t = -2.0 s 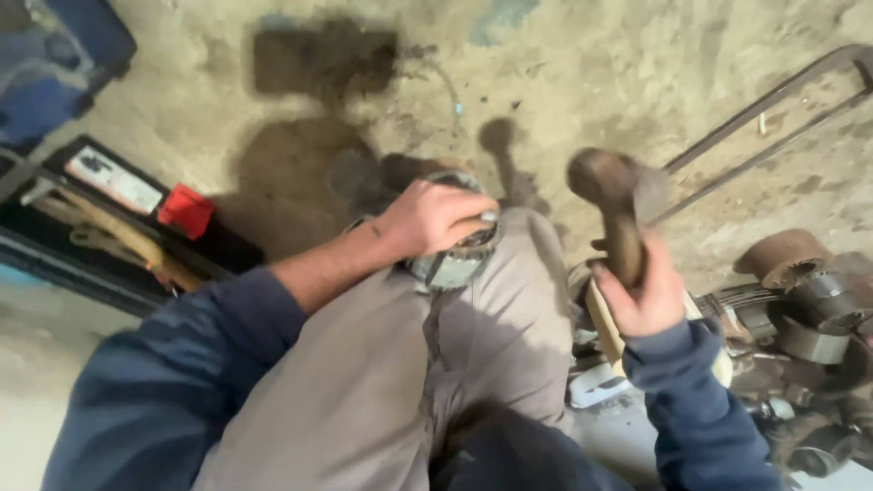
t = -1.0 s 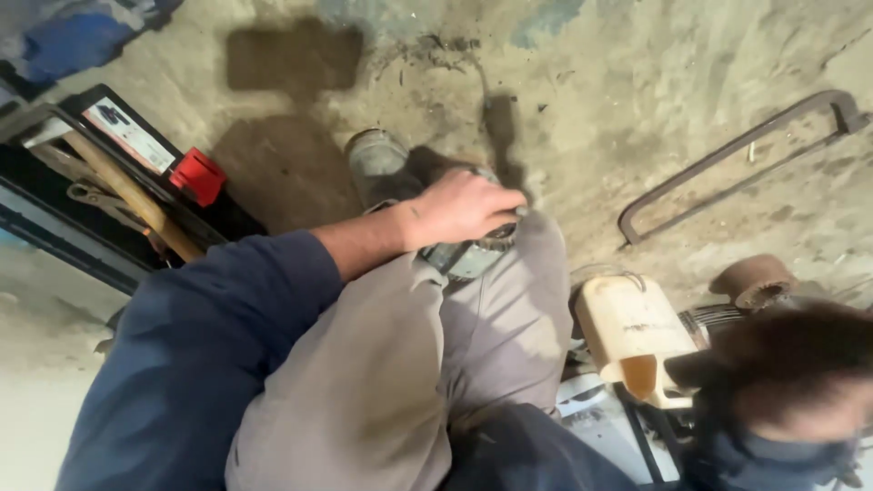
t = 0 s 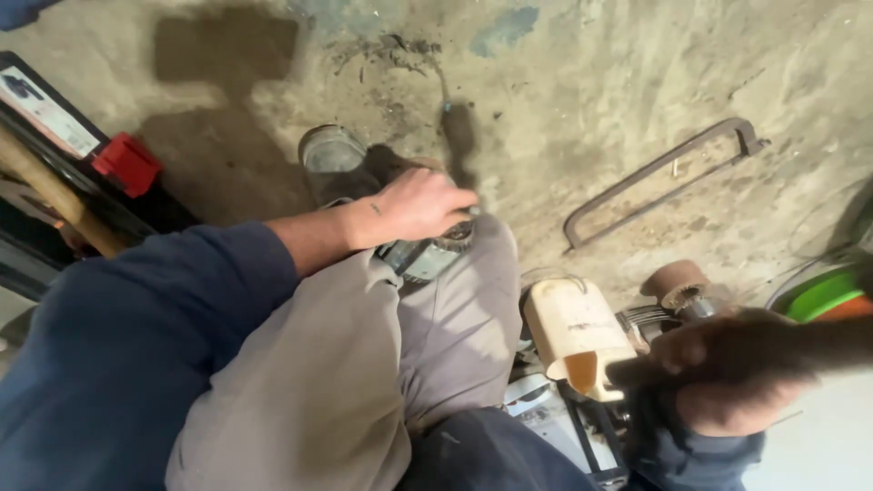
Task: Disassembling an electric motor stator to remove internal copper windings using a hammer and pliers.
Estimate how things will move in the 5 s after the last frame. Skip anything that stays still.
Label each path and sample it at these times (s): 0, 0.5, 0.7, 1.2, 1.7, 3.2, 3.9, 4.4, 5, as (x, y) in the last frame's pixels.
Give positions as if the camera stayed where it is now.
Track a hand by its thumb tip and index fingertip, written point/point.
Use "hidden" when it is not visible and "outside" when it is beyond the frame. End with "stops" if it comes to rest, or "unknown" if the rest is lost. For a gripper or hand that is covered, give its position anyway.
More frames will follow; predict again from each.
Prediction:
wooden-handled club hammer: (784, 349) (554, 205) (565, 185) (566, 165) (563, 170) (556, 171) (513, 215) (557, 238) (566, 212)
dark flat steel chisel: (473, 211) (396, 103) (357, 94) (421, 198) hidden (460, 204) (470, 206) (477, 207) (469, 198)
finned grey motor stator housing: (428, 245) (429, 227) (429, 227) (429, 227) (429, 227) (429, 227) (441, 240) stops
left hand: (467, 218)/(470, 207) (414, 114)/(414, 112) (384, 101)/(383, 98) (421, 203)/(430, 192) (427, 220)/(418, 213) (473, 203)/(475, 188) (471, 211)/(465, 199) (472, 209)/(462, 200) (470, 198)/(462, 187)
right hand: (741, 372)/(703, 340) (541, 250)/(539, 249) (548, 223)/(539, 228) (555, 202)/(544, 211) (549, 204)/(541, 213) (542, 197)/(528, 206) (524, 268)/(529, 248) (542, 275)/(552, 261) (541, 259)/(541, 258)

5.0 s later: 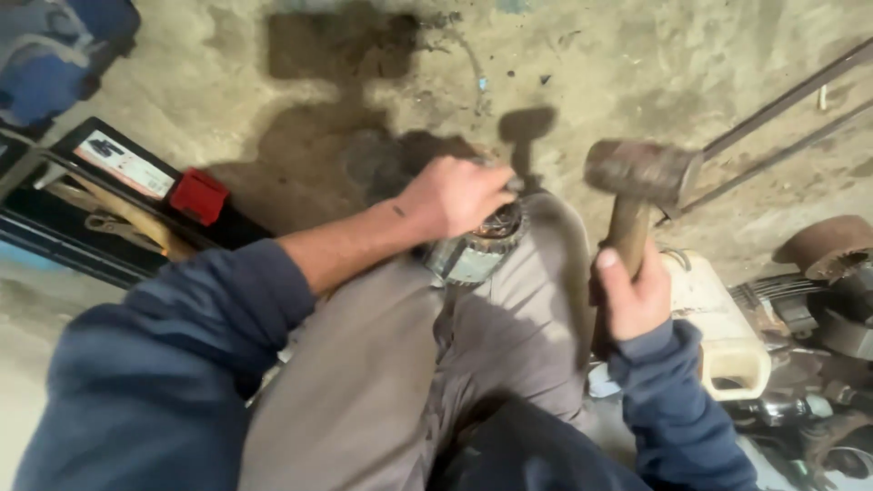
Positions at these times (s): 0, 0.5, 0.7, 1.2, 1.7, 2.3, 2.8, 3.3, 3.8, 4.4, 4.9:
wooden-handled club hammer: (637, 191) (641, 96) (600, 121) stops
dark flat steel chisel: (514, 184) (411, 86) (362, 39) stops
finned grey motor stator housing: (475, 243) (474, 218) (478, 226) (477, 225) (470, 213) (467, 222) outside outside outside outside outside
left hand: (509, 188)/(501, 175) (441, 56)/(447, 14) (489, 201)/(484, 176) (479, 241)/(466, 222) (446, 250)/(452, 155) (437, 264)/(440, 176) outside outside outside outside outside
right hand: (604, 251)/(607, 248) (628, 152)/(643, 143) (561, 202)/(568, 171) (497, 241)/(500, 214) (490, 263)/(488, 211) (458, 287)/(480, 243) outside outside outside outside outside

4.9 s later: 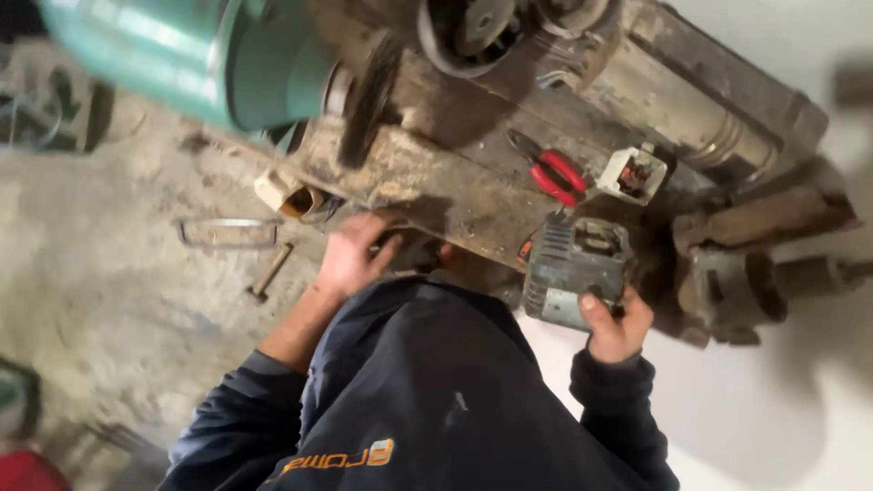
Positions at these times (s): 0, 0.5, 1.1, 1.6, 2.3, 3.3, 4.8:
finned grey motor stator housing: (578, 270) (583, 361) (636, 261) (618, 241) hidden hidden (614, 253)
orange-bristled broom head: (446, 254) (446, 254) (446, 254) (446, 254) (446, 254) (423, 285) (412, 317)
left hand: (397, 244)/(400, 223) (435, 270)/(446, 265) (422, 339)/(426, 325) (337, 382)/(332, 371) (192, 428)/(196, 419) (368, 385)/(372, 380) (319, 365)/(326, 335)
right hand: (588, 296)/(591, 276) (586, 383)/(590, 376) (580, 274)/(617, 274) (597, 256)/(641, 254) (463, 357)/(487, 327) (393, 277)/(396, 262) (412, 343)/(442, 315)

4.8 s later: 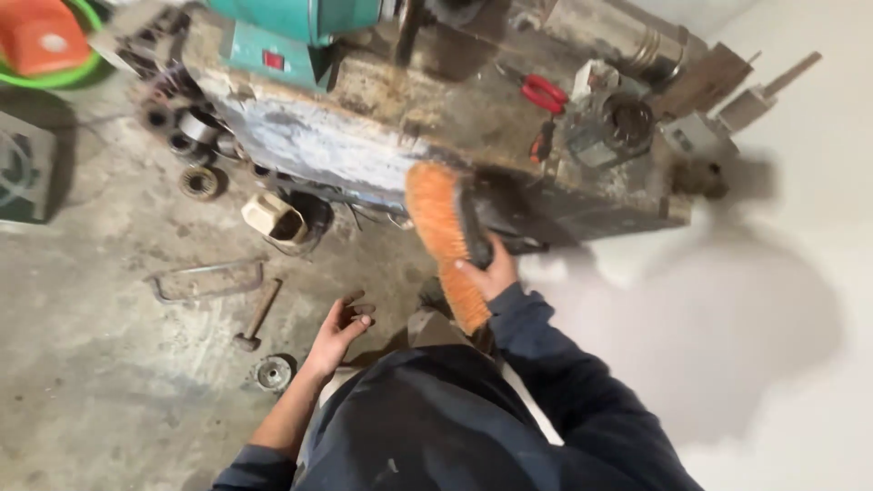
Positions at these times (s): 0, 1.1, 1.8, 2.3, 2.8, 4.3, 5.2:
orange-bristled broom head: (450, 243) (566, 263) (555, 265) (489, 164) (461, 45) (443, 132) (388, 252)
red-handled pliers: (539, 91) (539, 91) (525, 100) (395, 126) (315, 458) (315, 466) (293, 474)
orange and black screwdriver: (542, 142) (496, 137) (526, 85) (422, 263) (303, 466) (303, 465) (283, 471)
left hand: (367, 318)/(365, 293) (507, 131)/(501, 137) (501, 115)/(515, 84) (392, 162)/(380, 156) (319, 451)/(329, 455) (310, 462)/(323, 455) unknown
right hand: (458, 266)/(477, 238) (574, 286)/(590, 267) (570, 292)/(585, 265) (535, 196)/(549, 151) (484, 84)/(498, 46) (444, 141)/(468, 103) (402, 244)/(400, 202)

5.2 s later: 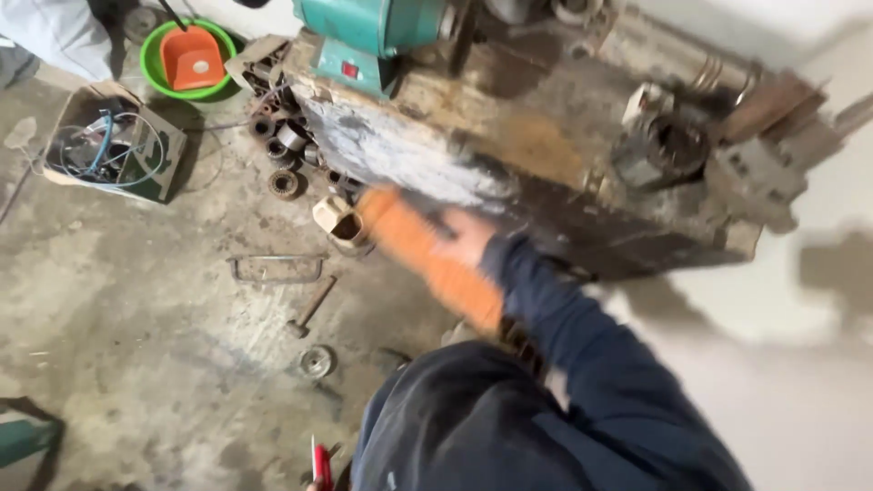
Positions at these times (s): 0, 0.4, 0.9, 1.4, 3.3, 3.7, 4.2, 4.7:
finned grey motor stator housing: (662, 150) (662, 150) (662, 150) (662, 150) (662, 150) (643, 169) (604, 164) (566, 136)
orange-bristled broom head: (430, 256) (495, 191) (599, 124) outside outside stops
red-handled pliers: (313, 447) (302, 447) (364, 312) (432, 189) hidden hidden hidden hidden
orange and black screwdriver: (306, 443) (296, 442) (356, 336) (422, 181) hidden hidden hidden hidden
ring of copper windings: (674, 141) (674, 141) (674, 141) (674, 141) (674, 141) (652, 164) (610, 155) (576, 123)
right hand: (442, 248)/(446, 211) (505, 182)/(518, 155) (603, 160)/(621, 101) (576, 0)/outside (663, 205)/(697, 188) (622, 217)/(665, 190) (586, 203)/(630, 180) (575, 182)/(586, 141)

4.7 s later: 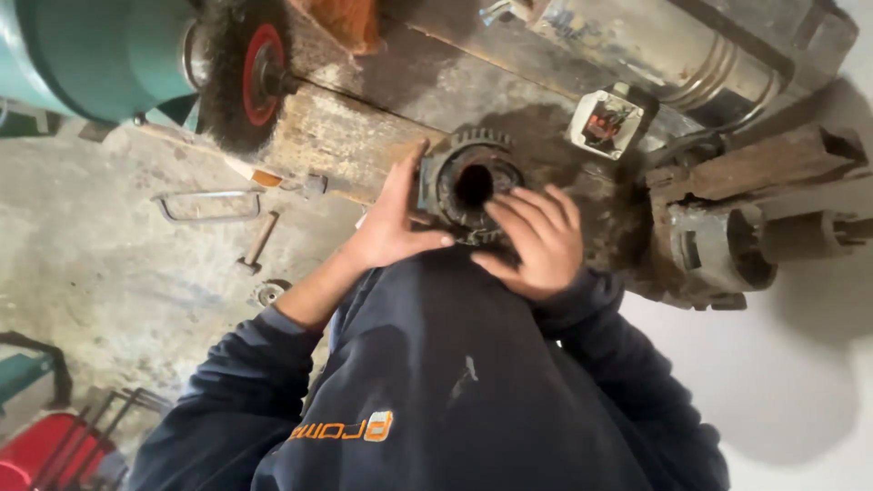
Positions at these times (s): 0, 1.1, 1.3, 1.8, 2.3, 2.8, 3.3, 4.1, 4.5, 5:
ring of copper windings: (479, 184) (488, 178) (495, 185) (483, 180) (534, 168) (488, 78) (497, 86) stops
small black scrap of wire: hidden hidden hidden hidden hidden (465, 134) (470, 169) (456, 187) (463, 200) (438, 162)
left hand: (451, 241)/(419, 144) (460, 237)/(434, 141) (461, 237)/(437, 139) (459, 238)/(440, 140) (461, 236)/(444, 133) (479, 150)/(459, 89) (463, 167)/(484, 143) (456, 145)/(462, 98) (471, 212)/(465, 177) (462, 221)/(474, 200)
right hand: (476, 253)/(495, 202) (485, 225)/(495, 214) (494, 223)/(506, 215) (479, 224)/(494, 212) (568, 168)/(571, 163) (517, 22)/(500, 44) (516, 110)/(538, 65) (571, 105)/(564, 110) (549, 106)/(573, 72) (499, 196)/(490, 163)

